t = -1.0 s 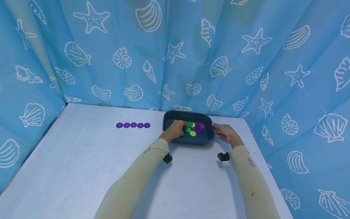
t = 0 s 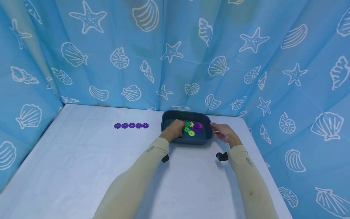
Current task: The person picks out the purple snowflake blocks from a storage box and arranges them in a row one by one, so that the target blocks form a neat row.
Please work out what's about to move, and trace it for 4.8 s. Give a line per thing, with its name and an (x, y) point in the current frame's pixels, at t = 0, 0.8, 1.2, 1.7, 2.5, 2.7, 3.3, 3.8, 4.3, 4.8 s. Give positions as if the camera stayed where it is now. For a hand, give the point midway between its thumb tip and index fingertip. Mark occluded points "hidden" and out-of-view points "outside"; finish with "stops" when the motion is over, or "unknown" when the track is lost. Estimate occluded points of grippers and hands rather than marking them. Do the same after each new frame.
purple snowflake block: hidden (174, 117) (145, 111) (112, 121) (108, 126) (109, 125) stops
left hand: (186, 132) (179, 117) (152, 111) (120, 120) (116, 124) (117, 124) (121, 123) (121, 123) (140, 112) (180, 114)

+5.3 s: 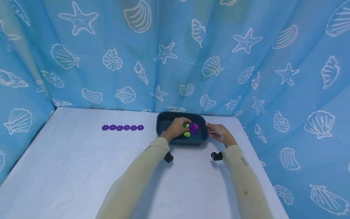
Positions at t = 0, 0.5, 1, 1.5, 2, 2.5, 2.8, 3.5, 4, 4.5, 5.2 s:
purple snowflake block: hidden hidden hidden hidden hidden hidden hidden hidden hidden (193, 129) (168, 115)
left hand: (192, 125) (194, 128) (193, 129) (194, 129) (192, 129) (193, 131) (195, 131) (197, 132) (196, 130) (198, 129) (174, 114)

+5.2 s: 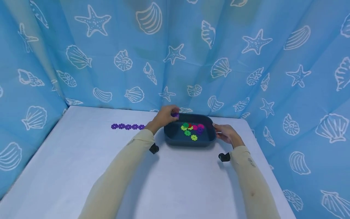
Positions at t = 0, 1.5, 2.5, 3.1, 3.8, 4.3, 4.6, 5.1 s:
purple snowflake block: (176, 115) (105, 125) stops
left hand: (182, 114) (114, 124) (114, 124) (117, 124) (119, 123) (119, 120) (138, 111) (182, 114)

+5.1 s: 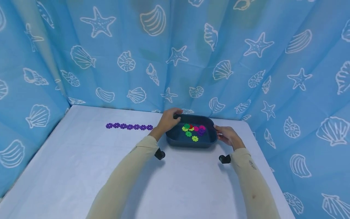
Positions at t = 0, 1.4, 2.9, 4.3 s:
purple snowflake block: hidden hidden (197, 129) (157, 113)
left hand: (184, 115) (206, 130) (199, 130) (163, 112)

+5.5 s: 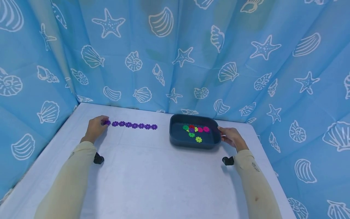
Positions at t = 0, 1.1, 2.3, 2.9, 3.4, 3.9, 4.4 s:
left hand: (113, 121) (118, 121) (128, 122) (134, 123) (140, 124) (145, 124) (152, 125)

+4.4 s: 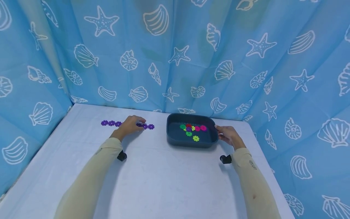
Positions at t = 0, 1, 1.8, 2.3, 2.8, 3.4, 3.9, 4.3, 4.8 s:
purple snowflake block: (189, 129) (189, 129) (189, 129) hidden hidden (190, 121) (157, 111) (119, 115) (101, 121)
left hand: (149, 125) (161, 118) (193, 123) (195, 127) (195, 128) (194, 120) (163, 111) (127, 115) (110, 121)

